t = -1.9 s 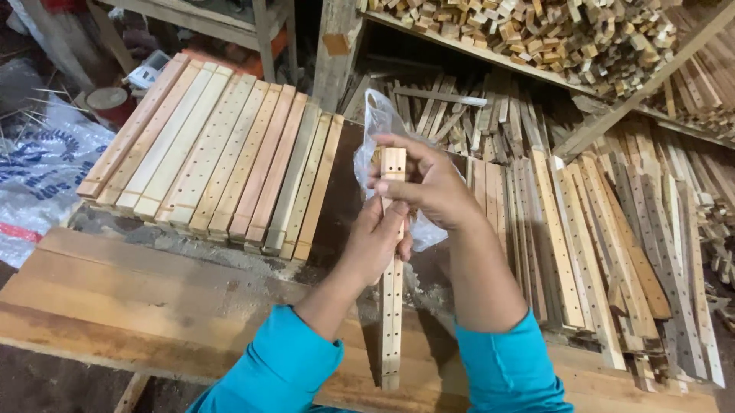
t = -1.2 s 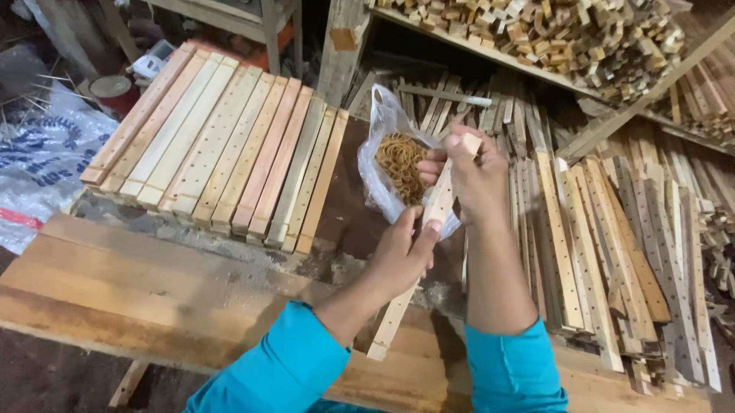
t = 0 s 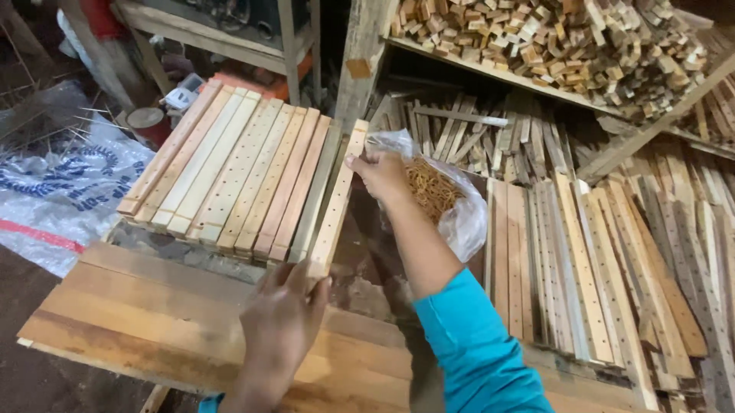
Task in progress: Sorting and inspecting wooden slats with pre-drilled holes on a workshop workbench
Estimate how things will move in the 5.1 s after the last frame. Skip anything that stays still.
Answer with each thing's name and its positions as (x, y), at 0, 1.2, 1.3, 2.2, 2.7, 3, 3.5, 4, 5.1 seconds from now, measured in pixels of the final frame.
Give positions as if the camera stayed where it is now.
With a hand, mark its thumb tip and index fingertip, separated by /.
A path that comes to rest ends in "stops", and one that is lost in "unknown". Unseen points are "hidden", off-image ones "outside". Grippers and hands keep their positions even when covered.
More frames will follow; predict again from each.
bundle of pinkish drilled slats: (500, 250) (500, 250) (500, 250) (469, 271) (468, 264) (463, 259) (453, 244) (451, 243) (458, 229)
left hand: (326, 282)/(311, 269) (387, 294)/(392, 286) (454, 335)/(449, 329) (479, 279)/(482, 291) (473, 275)/(473, 274) (468, 273)/(470, 273) (460, 258)/(464, 257) stops
right hand: (348, 157)/(360, 159) (494, 328)/(509, 320) (502, 333)/(516, 335) (518, 334)/(515, 317) (506, 334)/(508, 323) (510, 320)/(515, 305) (517, 303)/(523, 302) (513, 302)/(511, 309) (455, 343)/(448, 323)

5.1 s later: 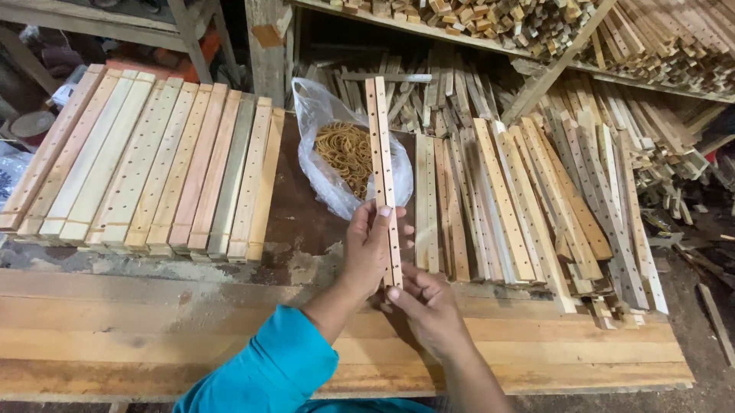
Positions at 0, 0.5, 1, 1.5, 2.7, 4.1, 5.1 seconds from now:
bundle of pinkish drilled slats: (385, 186) (361, 213) (319, 209) (337, 225) (358, 233) (364, 238) (366, 245)
left hand: (386, 209)/(391, 208) (369, 188)/(371, 198) (317, 162)/(330, 177) (334, 176)/(339, 186) (375, 187)/(378, 209) (379, 188)/(380, 218) (386, 191)/(385, 215)
right hand: (391, 293)/(384, 276) (377, 317)/(382, 272) (365, 288)/(357, 269) (386, 159)/(386, 165) (375, 129)/(380, 115) (382, 124)/(376, 122) (382, 133)/(375, 127)

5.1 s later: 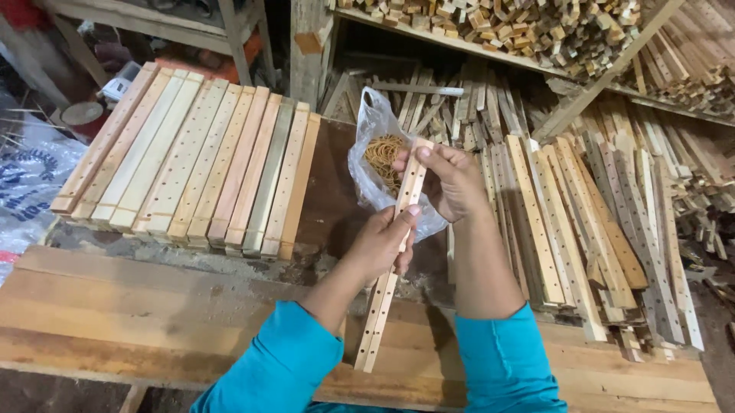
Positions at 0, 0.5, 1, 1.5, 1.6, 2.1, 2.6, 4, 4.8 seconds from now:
bundle of pinkish drilled slats: (393, 255) (353, 168) (344, 240) (365, 261) (367, 264) (375, 272) (372, 270) (373, 259) (373, 263)
left hand: (417, 203)/(414, 227) (290, 148)/(366, 163) (328, 160)/(346, 173) (366, 176)/(379, 194) (373, 178)/(387, 198) (386, 185)/(401, 206) (394, 208)/(388, 209) (375, 176)/(389, 200) (378, 179)/(391, 208)
right hand: (419, 146)/(411, 140) (472, 170)/(463, 169) (398, 262)/(399, 258) (414, 160)/(412, 159) (424, 150)/(423, 150) (418, 154)/(418, 154) (424, 164)/(417, 149) (384, 145)/(387, 134) (378, 148)/(376, 167)

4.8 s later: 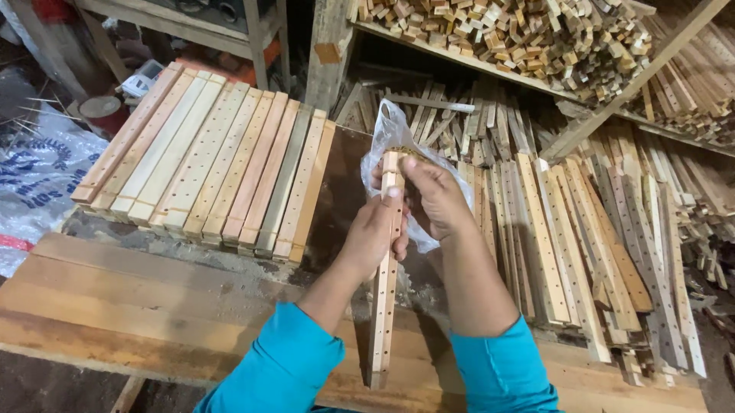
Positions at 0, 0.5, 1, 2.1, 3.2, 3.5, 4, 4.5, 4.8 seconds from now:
bundle of pinkish drilled slats: (386, 270) (398, 260) (368, 227) (335, 262) (317, 183) (318, 186) (321, 181) stops
left hand: (395, 188)/(405, 217) (414, 207)/(420, 211) (358, 175)/(353, 171) (290, 156)/(310, 160) (293, 257)/(291, 224) (284, 262)/(288, 228) (294, 262)/(288, 220) (456, 299)/(452, 303) (451, 281)/(451, 283)
right hand: (399, 158)/(395, 176) (422, 155)/(417, 148) (365, 240)/(372, 243) (335, 289)/(344, 281) (313, 185)/(324, 199) (319, 189)/(327, 186) (348, 216)/(348, 196) (455, 299)/(468, 286) (470, 318)/(470, 293)

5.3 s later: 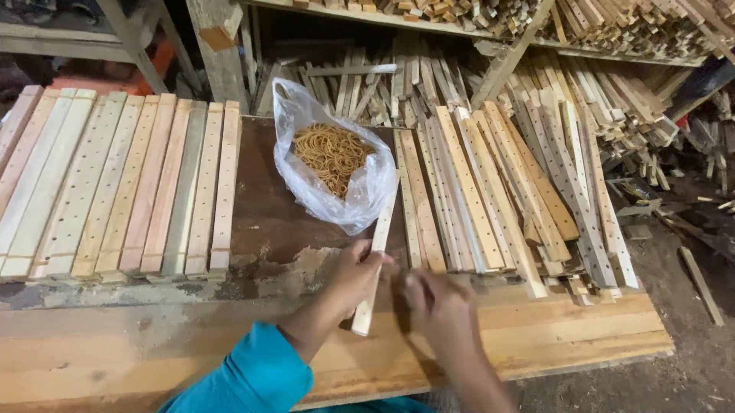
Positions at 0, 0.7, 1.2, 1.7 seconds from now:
pale cream drilled slat: (378, 247) (383, 235) stops
grey-brown drilled slat: (577, 195) (566, 184) (513, 183) (506, 194)
left hand: (383, 254)/(388, 255) (374, 237)/(388, 242) stops
right hand: (410, 280)/(404, 272) (581, 247)/(603, 248) (531, 244)/(545, 243) (569, 220)/(585, 228)

